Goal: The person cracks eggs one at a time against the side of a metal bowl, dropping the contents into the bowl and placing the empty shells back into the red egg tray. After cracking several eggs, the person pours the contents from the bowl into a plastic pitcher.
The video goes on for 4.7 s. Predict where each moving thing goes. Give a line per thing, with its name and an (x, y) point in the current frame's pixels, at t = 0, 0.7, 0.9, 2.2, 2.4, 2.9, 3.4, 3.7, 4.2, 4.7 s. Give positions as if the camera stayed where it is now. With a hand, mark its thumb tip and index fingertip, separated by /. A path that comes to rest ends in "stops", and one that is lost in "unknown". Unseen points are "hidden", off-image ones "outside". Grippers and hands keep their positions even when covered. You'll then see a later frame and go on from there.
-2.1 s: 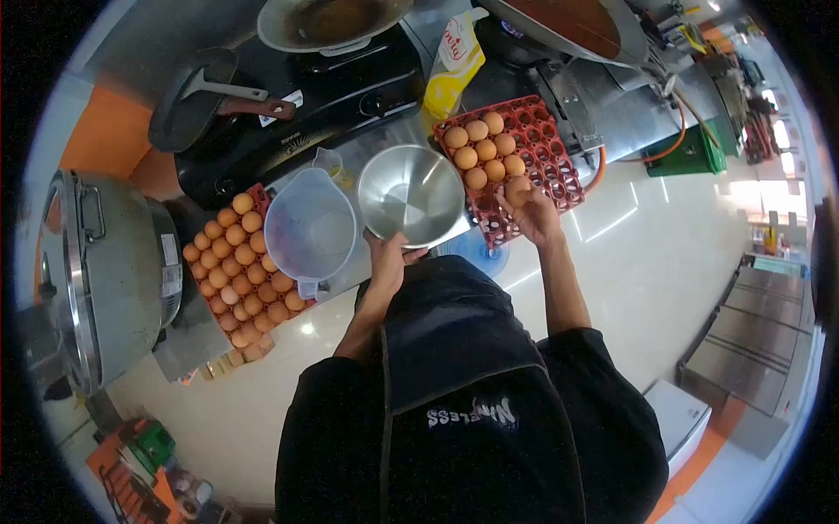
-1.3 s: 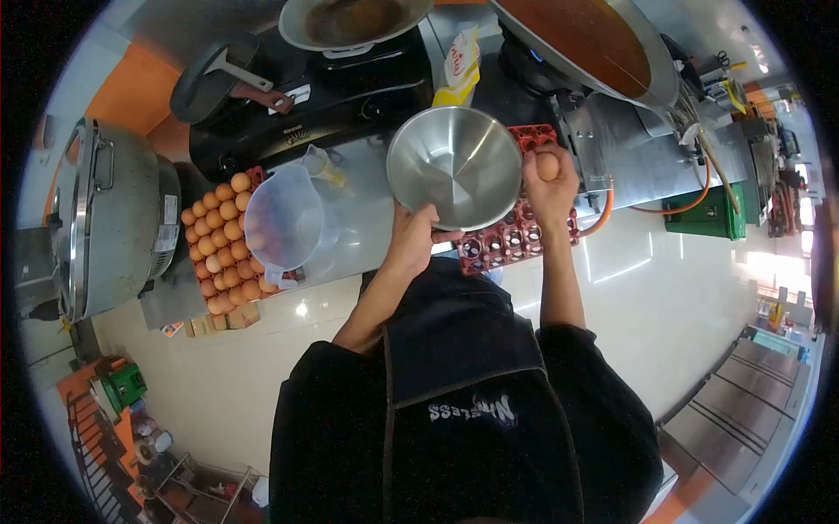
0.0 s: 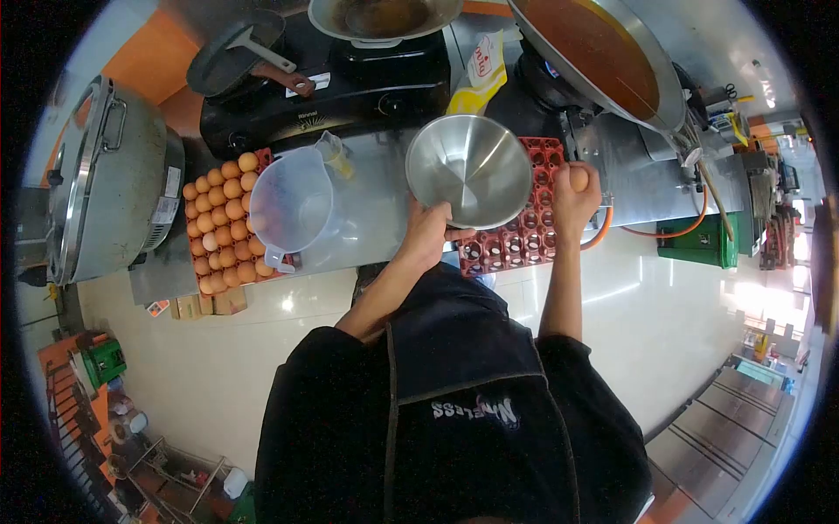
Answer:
steel mixing bowl: (468, 172) (493, 180) (494, 180) (339, 192) (290, 198) (336, 232) (366, 240) (283, 218) (249, 191) (266, 184)
brown egg: (578, 179) (479, 175) (478, 175) (568, 184) (556, 206) (555, 198) (554, 191) (554, 187) hidden hidden
left hand: (452, 205)/(436, 179) (476, 211)/(454, 181) (475, 212)/(451, 180) (302, 251)/(309, 231) (259, 258)/(264, 237) (298, 356)/(302, 290) (294, 364)/(296, 298) (248, 299)/(250, 282) (240, 245)/(226, 229) (253, 240)/(211, 200)
right hand: (561, 161)/(568, 158) (470, 176)/(483, 167) (469, 175)/(483, 168) (573, 159)/(563, 165) (559, 187)/(551, 195) (554, 193)/(550, 193) (550, 192)/(550, 189) (546, 183)/(554, 174) (513, 200)/(522, 180) (512, 201)/(516, 175)

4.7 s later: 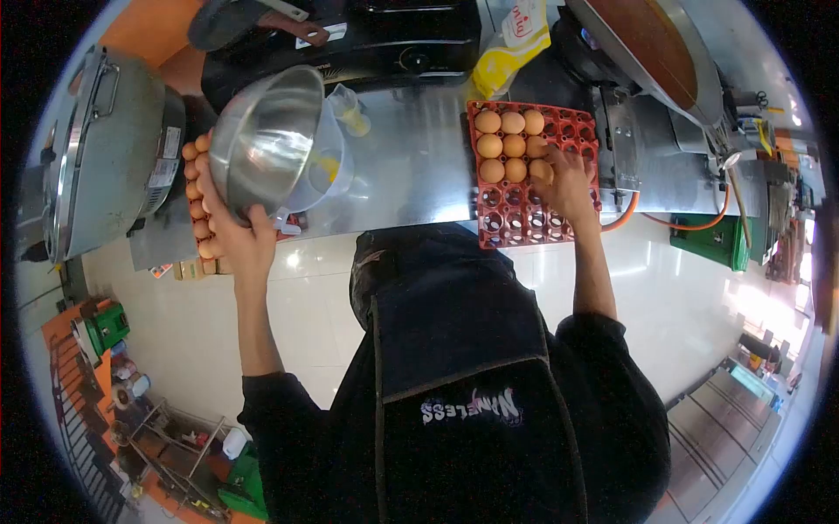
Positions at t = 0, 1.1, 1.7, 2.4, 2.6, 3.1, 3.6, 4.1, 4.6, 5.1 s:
steel mixing bowl: (267, 141) (503, 114) (508, 134) (507, 136) (502, 136) (396, 122) (243, 140) (263, 134) (262, 145) (485, 109)
brown egg: (540, 170) (591, 150) (496, 127) (520, 114) (518, 122) (565, 155) hidden hidden hidden (538, 172)
brown egg: (515, 170) (515, 170) (515, 170) (515, 170) (515, 170) (515, 170) (515, 168) (547, 152) (533, 142) (578, 135)
left hand: (252, 205)/(203, 161) (491, 150)/(472, 121) (491, 171)/(467, 137) (494, 169)/(467, 137) (486, 170)/(460, 137) (365, 175)/(370, 151) (227, 204)/(209, 177) (240, 195)/(200, 141) (267, 205)/(242, 185) (474, 155)/(456, 121)
right hand: (541, 173)/(548, 147) (580, 124)/(583, 127) (483, 131)/(502, 116) (508, 120)/(531, 96) (506, 113)/(529, 94) (563, 152)/(566, 131) (513, 175)/(521, 154) (556, 145)/(550, 128) (525, 117)/(520, 118) (567, 113)/(573, 113)

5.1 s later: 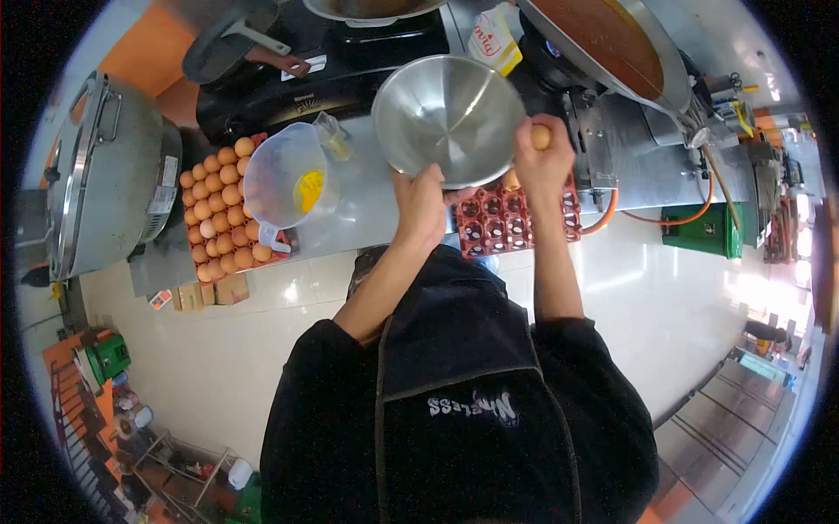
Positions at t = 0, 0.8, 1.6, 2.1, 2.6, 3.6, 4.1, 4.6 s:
steel mixing bowl: (448, 122) (477, 151) (461, 145) (330, 146) (240, 168) (434, 123) (469, 138) (461, 144)
brown egg: (539, 136) (472, 144) (488, 120) (533, 150) (528, 156) stops
brown egg: (466, 183) (466, 183) (466, 183) (466, 183) (470, 181) (549, 150) (548, 160) (566, 151)
left hand: (442, 164)/(424, 136) (464, 186)/(436, 155) (450, 182)/(430, 156) (306, 204)/(296, 179) (225, 220)/(198, 195) (427, 164)/(404, 137) (464, 176)/(437, 151) (458, 178)/(428, 156)
right hand: (524, 116)/(531, 116) (458, 147)/(474, 135) (480, 105)/(491, 96) (524, 148)/(534, 133) (462, 186)/(476, 167) (535, 128)/(537, 133) (534, 142)/(541, 146) (547, 133)/(554, 135)

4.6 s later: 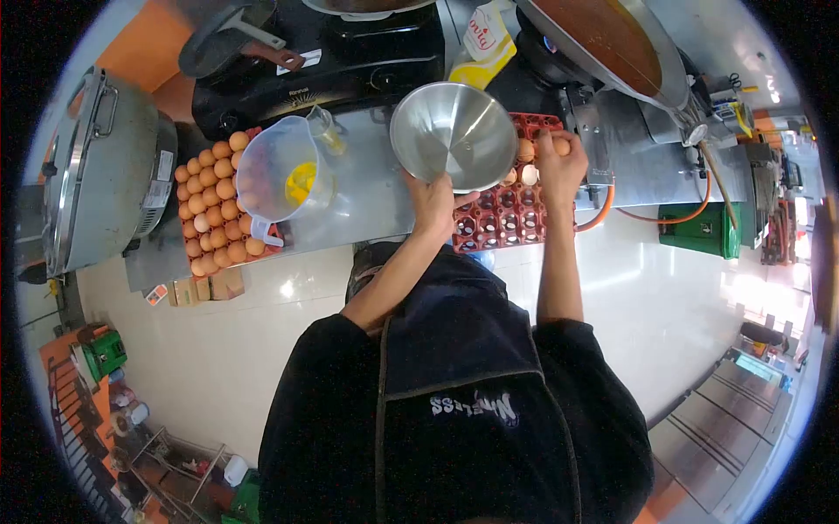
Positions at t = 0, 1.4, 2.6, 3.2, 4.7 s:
steel mixing bowl: (454, 138) (479, 146) (455, 139) (452, 144) (214, 172)
brown egg: (560, 145) (475, 139) (496, 120) (567, 142) hidden
left hand: (450, 172)/(421, 149) (466, 183)/(434, 154) (448, 170)/(420, 145) (413, 192)/(409, 167) (202, 229)/(196, 213)
right hand: (541, 127)/(548, 129) (453, 151)/(476, 131) (473, 121)/(493, 102) (568, 125)/(561, 122) (515, 151)/(516, 124)

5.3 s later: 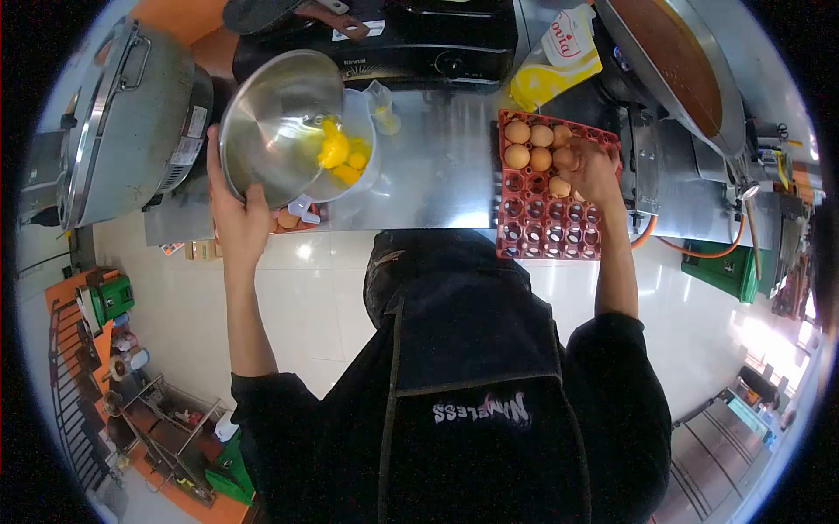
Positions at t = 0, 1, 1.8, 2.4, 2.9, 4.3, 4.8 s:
steel mixing bowl: (282, 128) (496, 129) (526, 142) (545, 159) (545, 159) (503, 153) (510, 162)
brown egg: (564, 159) (593, 152) (633, 173) (534, 146) (553, 137) (585, 167) hidden
left hand: (249, 187)/(214, 131) (478, 176)/(461, 143) (513, 179)/(489, 149) (525, 193)/(497, 154) (529, 192)/(502, 154) (478, 193)/(454, 151) (484, 201)/(460, 159)
right hand: (567, 166)/(570, 137) (580, 133)/(586, 130) (618, 149)/(628, 150) (521, 146)/(539, 139) (537, 135)/(556, 127) (592, 162)/(607, 144) (517, 140)/(512, 66)

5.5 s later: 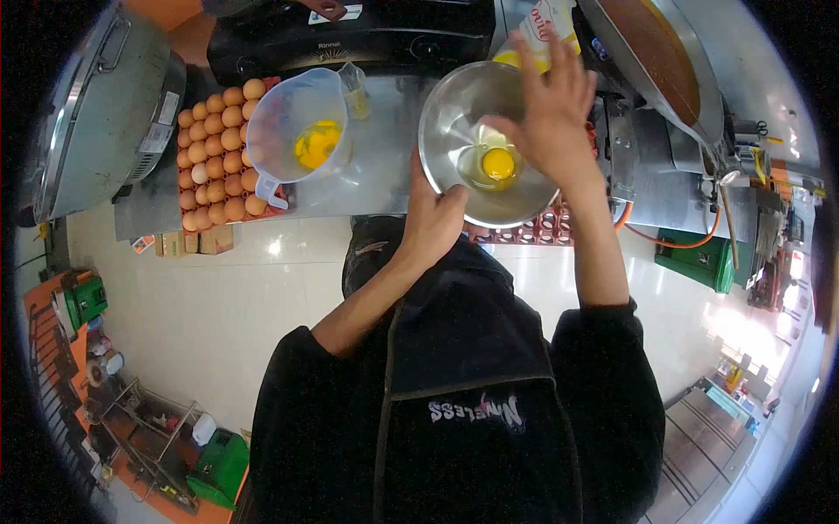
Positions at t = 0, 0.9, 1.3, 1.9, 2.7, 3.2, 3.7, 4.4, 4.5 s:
steel mixing bowl: (496, 144) (447, 136) (455, 139) (469, 139) (483, 139) (465, 122) (316, 118) (227, 110) (234, 106)
left hand: (460, 187)/(435, 140) (408, 210)/(388, 164) (413, 211)/(397, 165) (436, 211)/(414, 154) (445, 204)/(421, 149) (424, 181)/(428, 156) (277, 193)/(278, 175) (205, 175)/(198, 154) (208, 167)/(198, 144)
right hand: (494, 112)/(513, 32) (583, 160)/(606, 135) (569, 123)/(627, 61) (512, 85)/(484, 24) (521, 72)/(523, 19) (531, 50)/(530, 29) (610, 150)/(617, 145) (567, 161)/(578, 146) (549, 156)/(559, 139)

